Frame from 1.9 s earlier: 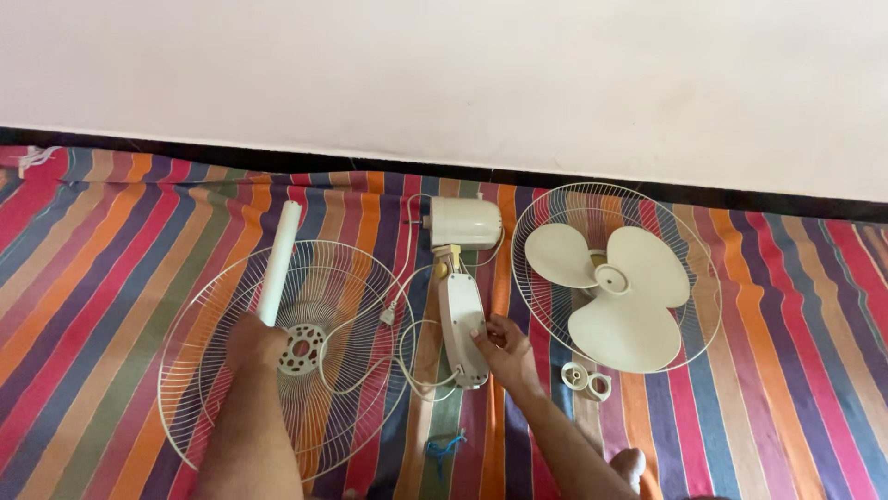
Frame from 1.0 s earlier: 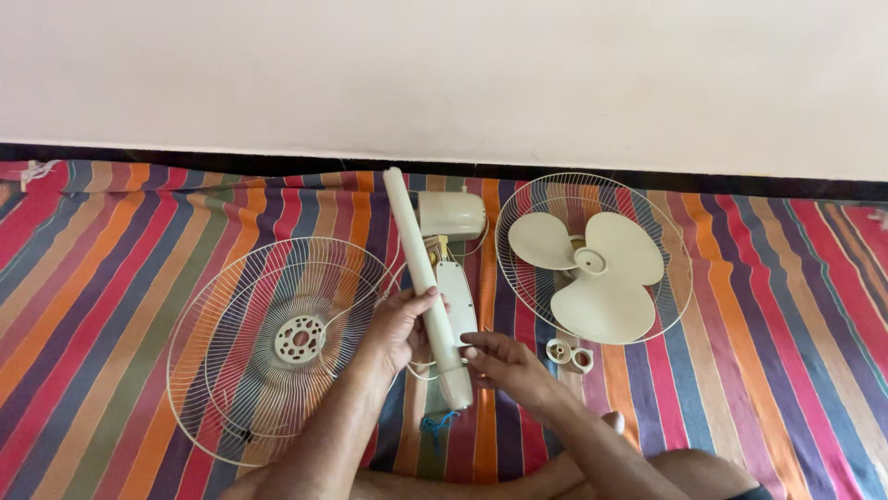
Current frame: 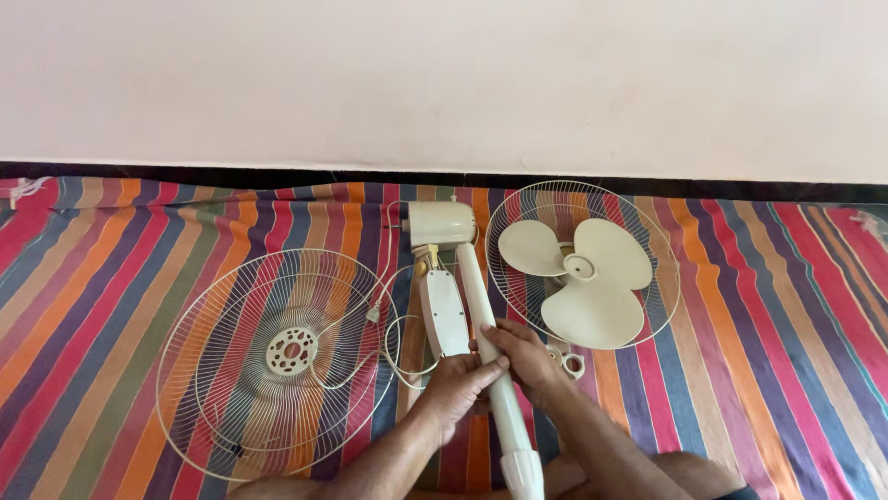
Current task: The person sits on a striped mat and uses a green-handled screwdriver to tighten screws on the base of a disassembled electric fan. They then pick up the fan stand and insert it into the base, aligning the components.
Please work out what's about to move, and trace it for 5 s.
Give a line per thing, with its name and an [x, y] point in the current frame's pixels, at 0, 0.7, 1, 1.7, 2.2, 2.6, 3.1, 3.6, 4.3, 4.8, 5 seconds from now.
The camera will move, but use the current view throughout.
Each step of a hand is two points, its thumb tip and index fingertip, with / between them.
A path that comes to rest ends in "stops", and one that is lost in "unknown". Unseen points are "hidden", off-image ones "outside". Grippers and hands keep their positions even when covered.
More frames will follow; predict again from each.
white fan stand pole: [491, 358] [495, 352] [498, 354] [511, 339] [521, 324] [506, 322] [506, 294] [525, 282] [546, 360] stops
white fan motor and control housing with cord: [441, 282] [441, 282] [441, 282] [442, 282] [442, 257] [437, 240] [432, 227] [429, 229] [448, 219] [455, 221] [457, 221]
left hand: [503, 361]/[502, 375] [487, 338]/[499, 355] [483, 335]/[492, 356] [453, 337]/[433, 321] [448, 300]/[448, 319] [431, 262]/[446, 274] [425, 244]/[440, 260] [412, 237]/[444, 240] [434, 239]/[454, 232] [449, 242]/[472, 237] [452, 242]/[476, 240]
right hand: [489, 325]/[482, 328] [492, 332]/[496, 290] [491, 340]/[483, 300] [481, 340]/[479, 314] [484, 333]/[480, 318] [476, 347]/[480, 334] [506, 328]/[511, 320] [532, 316]/[531, 299] [587, 416]/[569, 354] [577, 409]/[567, 353] [580, 411]/[570, 356]

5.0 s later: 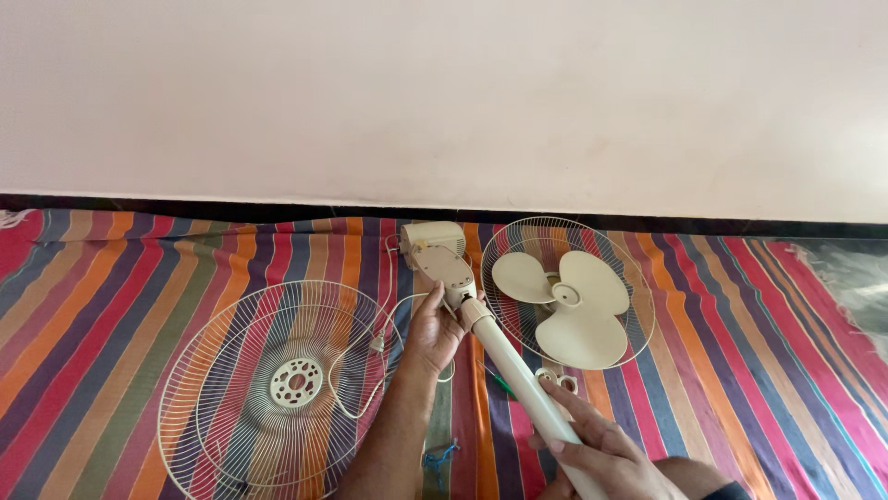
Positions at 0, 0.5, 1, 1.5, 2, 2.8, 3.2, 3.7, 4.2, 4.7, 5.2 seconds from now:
white fan stand pole: [530, 394] [534, 400] [535, 398] [537, 404] [546, 410] [565, 412] [527, 404] [530, 400] [555, 319] [548, 390] [538, 402]
right hand: [563, 441]/[550, 388] [568, 451]/[552, 397] [563, 440]/[551, 385] [556, 415]/[538, 379] [566, 391]/[521, 394] [574, 396]/[534, 367] [536, 412]/[512, 352] [524, 381]/[509, 355] [540, 330]/[538, 346] [555, 394]/[539, 410] [534, 416]/[534, 411]

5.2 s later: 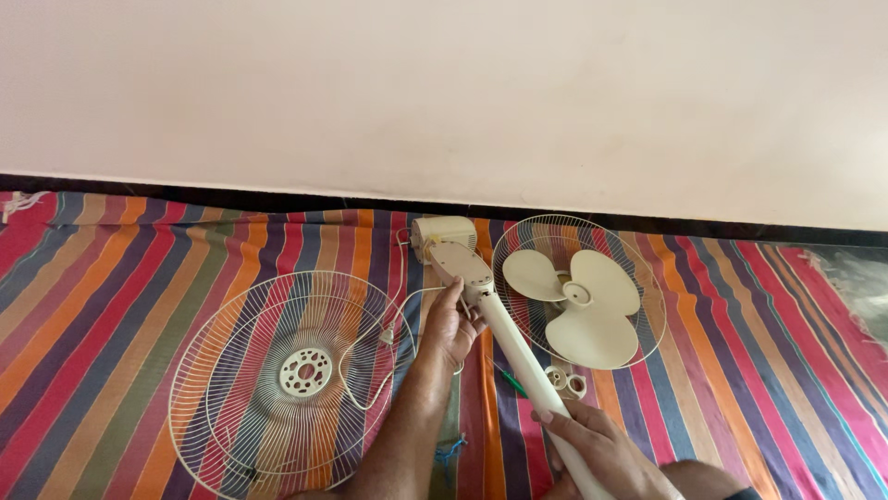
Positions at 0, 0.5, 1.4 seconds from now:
right hand: [542, 412]/[539, 408] [555, 399]/[542, 415] [548, 402]/[552, 417]

